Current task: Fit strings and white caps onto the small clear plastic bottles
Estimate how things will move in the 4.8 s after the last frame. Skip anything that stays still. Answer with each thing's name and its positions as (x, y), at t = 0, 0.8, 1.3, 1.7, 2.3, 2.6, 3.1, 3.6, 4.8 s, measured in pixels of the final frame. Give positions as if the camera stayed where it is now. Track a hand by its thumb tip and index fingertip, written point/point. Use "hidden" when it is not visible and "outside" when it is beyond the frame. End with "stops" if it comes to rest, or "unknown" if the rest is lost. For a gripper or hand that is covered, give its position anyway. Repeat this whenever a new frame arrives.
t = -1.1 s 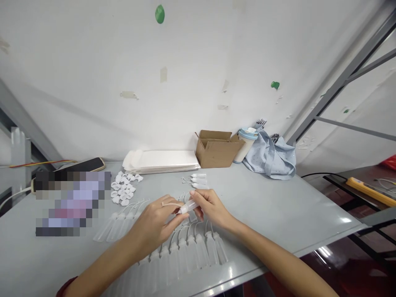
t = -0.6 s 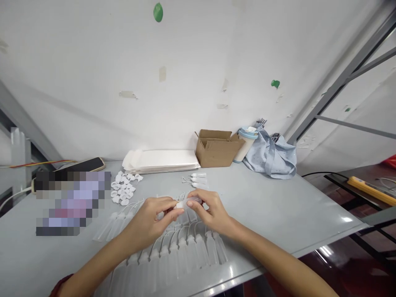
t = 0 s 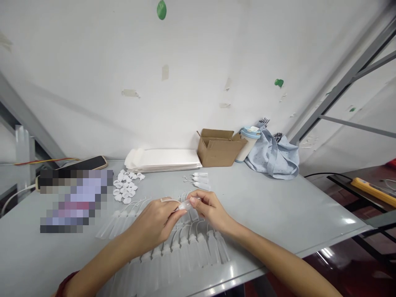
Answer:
small clear plastic bottle with string: (187, 205) (198, 185) stops
small clear plastic bottle with string: hidden (192, 210) (192, 210) (192, 210) (193, 209) (194, 207) (192, 192) (187, 200) (189, 201)
small white cap: hidden hidden hidden hidden hidden hidden (173, 194) (180, 197) (182, 202)
small white cap: (182, 206) (192, 186) (194, 184) stops
left hand: (182, 208)/(173, 223) (142, 179)/(146, 178) (146, 182)/(150, 180) (147, 182)/(150, 181) (159, 185)/(162, 182) (166, 189)/(168, 187) (175, 195)/(172, 195) (180, 194)/(181, 196) (182, 204)/(183, 204)
right hand: (189, 197)/(188, 205) (198, 186)/(194, 182) (202, 187)/(199, 182) (202, 183)/(199, 180) (192, 206)/(197, 206) (195, 205)/(202, 211) (192, 196)/(194, 195) (188, 196)/(187, 202) (190, 191)/(190, 203)

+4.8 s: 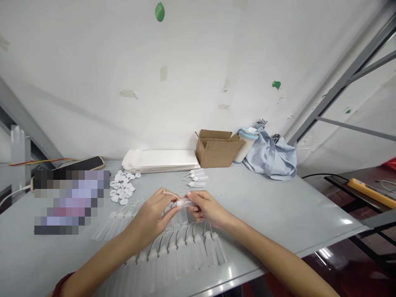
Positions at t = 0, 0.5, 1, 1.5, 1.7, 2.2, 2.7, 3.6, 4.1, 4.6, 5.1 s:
small clear plastic bottle with string: (186, 202) (187, 205) (188, 200) (189, 203) (187, 203) (187, 204) (186, 205) (200, 179) (198, 178) (199, 178) (198, 181)
small white cap: (179, 203) (180, 206) (178, 204) (181, 208) (180, 205) (181, 208) (181, 207) (193, 178) (193, 177) (192, 176) hidden
left hand: (179, 205)/(180, 205) (182, 209)/(182, 207) (179, 206)/(181, 207) (180, 211)/(183, 209) (180, 208)/(183, 208) (180, 209)/(177, 221) (183, 208)/(171, 231) (140, 181)/(140, 177) (139, 181)/(141, 182) (139, 181)/(143, 180) (145, 184)/(148, 179)
right hand: (187, 192)/(188, 203) (187, 192)/(191, 199) (187, 199)/(187, 201) (189, 198)/(190, 204) (188, 199)/(188, 204) (189, 202)/(184, 208) (187, 204)/(182, 208) (199, 179)/(196, 179) (200, 181)/(197, 176) (199, 180)/(196, 176) (186, 210)/(190, 214)

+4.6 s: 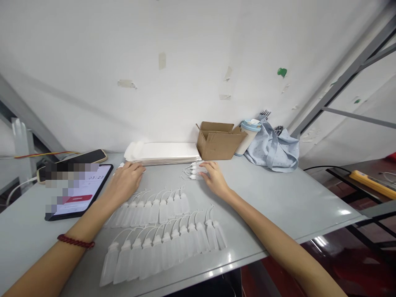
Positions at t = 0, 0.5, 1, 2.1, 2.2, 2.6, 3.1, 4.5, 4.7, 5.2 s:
small clear plastic bottle with string: (185, 205) (185, 205) (186, 202) (189, 196) (188, 195) (186, 193) (186, 194) stops
small white cap: hidden hidden (163, 178) (180, 193) (180, 193) (180, 193) (181, 194) stops
left hand: (141, 173)/(145, 172) (148, 176)/(150, 171) (165, 178)/(162, 177) (182, 189)/(177, 201) (181, 189)/(176, 202) (185, 193)/(183, 199) (184, 194)/(180, 203) (183, 191)/(176, 210) stops
right hand: (201, 172)/(197, 168) (187, 200)/(192, 203) (184, 198)/(192, 203) (184, 198)/(188, 196) (185, 197)/(187, 195) (191, 194)/(185, 197) (188, 195)/(185, 197) (185, 200)/(187, 194) stops

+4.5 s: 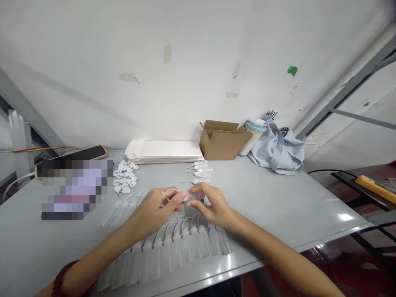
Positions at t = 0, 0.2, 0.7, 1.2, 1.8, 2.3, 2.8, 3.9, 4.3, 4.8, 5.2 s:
small clear plastic bottle with string: (192, 197) (193, 199) (192, 198) (189, 198) (188, 198) (206, 171) (204, 169) (203, 173) stops
small clear plastic bottle with string: (180, 207) (180, 207) (180, 207) (180, 207) (180, 207) (180, 207) (180, 207) (183, 200) (186, 188) (188, 194) (189, 194)
small white cap: (186, 197) (186, 199) (185, 198) (183, 197) (184, 199) (198, 169) (197, 169) hidden hidden hidden hidden
small white cap: hidden hidden hidden hidden hidden hidden hidden (141, 183) (168, 188) (179, 196) (180, 193)
left hand: (186, 194)/(178, 213) (187, 196)/(179, 212) (186, 195)/(178, 215) (184, 196)/(178, 213) (185, 202)/(183, 209) (143, 179)/(143, 184) (133, 183)/(136, 186) (141, 184)/(141, 183) (173, 192)/(170, 191) (180, 198)/(172, 209) (182, 196)/(183, 197)
right hand: (188, 203)/(190, 196) (188, 202)/(190, 199) (190, 201)/(189, 199) (188, 198)/(186, 198) (189, 190)/(192, 197) (204, 169)/(205, 167) (204, 170)/(202, 167) (182, 202)/(192, 203) (184, 193)/(190, 191) (191, 193)/(187, 195) (187, 197)/(189, 195)

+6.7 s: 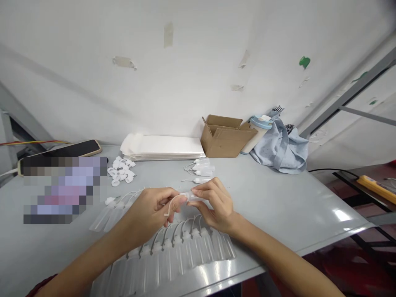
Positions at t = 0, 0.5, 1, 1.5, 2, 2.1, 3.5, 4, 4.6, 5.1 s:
small clear plastic bottle with string: (194, 197) (194, 198) (195, 201) (196, 203) (194, 205) (194, 205) (205, 181) (203, 186) (202, 193) (202, 193)
small clear plastic bottle with string: (173, 212) (173, 212) (173, 212) (173, 212) (173, 212) (173, 212) (173, 212) (173, 212) (173, 213) (187, 191)
small white cap: (185, 196) (186, 198) (185, 201) (187, 203) (184, 204) (184, 205) (197, 181) (196, 185) (195, 190) (195, 190)
left hand: (186, 201)/(179, 217) (184, 194)/(177, 215) (184, 198)/(181, 212) (183, 203)/(188, 207) (185, 204)/(180, 218) (185, 205)/(181, 217) (156, 206)/(163, 204) (132, 181)/(126, 188) (163, 182)/(156, 181) (167, 181)/(165, 177)
right hand: (193, 202)/(194, 199) (194, 200)/(195, 196) (189, 206)/(193, 200) (191, 204)/(187, 206) (190, 208)/(183, 209) (189, 207)/(184, 211) (204, 173)/(200, 175) (206, 174)/(200, 170) (178, 216)/(171, 214) (185, 203)/(182, 202)

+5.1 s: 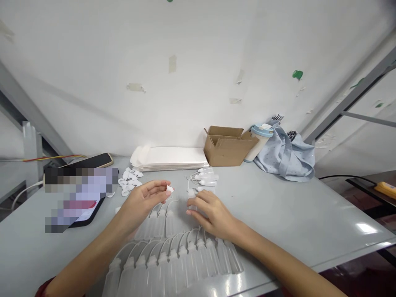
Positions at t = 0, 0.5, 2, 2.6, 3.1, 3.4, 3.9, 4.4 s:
small clear plastic bottle with string: (192, 199) (187, 211) (195, 210) (193, 210) (193, 211) (192, 212) stops
small white cap: (170, 189) (182, 202) (186, 210) (183, 209) (183, 212) (186, 214) stops
left hand: (173, 189)/(170, 185) (183, 204)/(181, 202) (186, 212)/(191, 217) (187, 212)/(185, 228) (188, 213)/(183, 227) (186, 216)/(186, 222) (185, 219)/(183, 230) (186, 217)/(180, 234)
right hand: (190, 211)/(187, 209) (195, 227)/(191, 232) (196, 202)/(199, 205) (193, 212)/(194, 210) (194, 213)/(190, 209) (194, 204)/(194, 214) (195, 203)/(197, 211) (194, 212)/(196, 214)

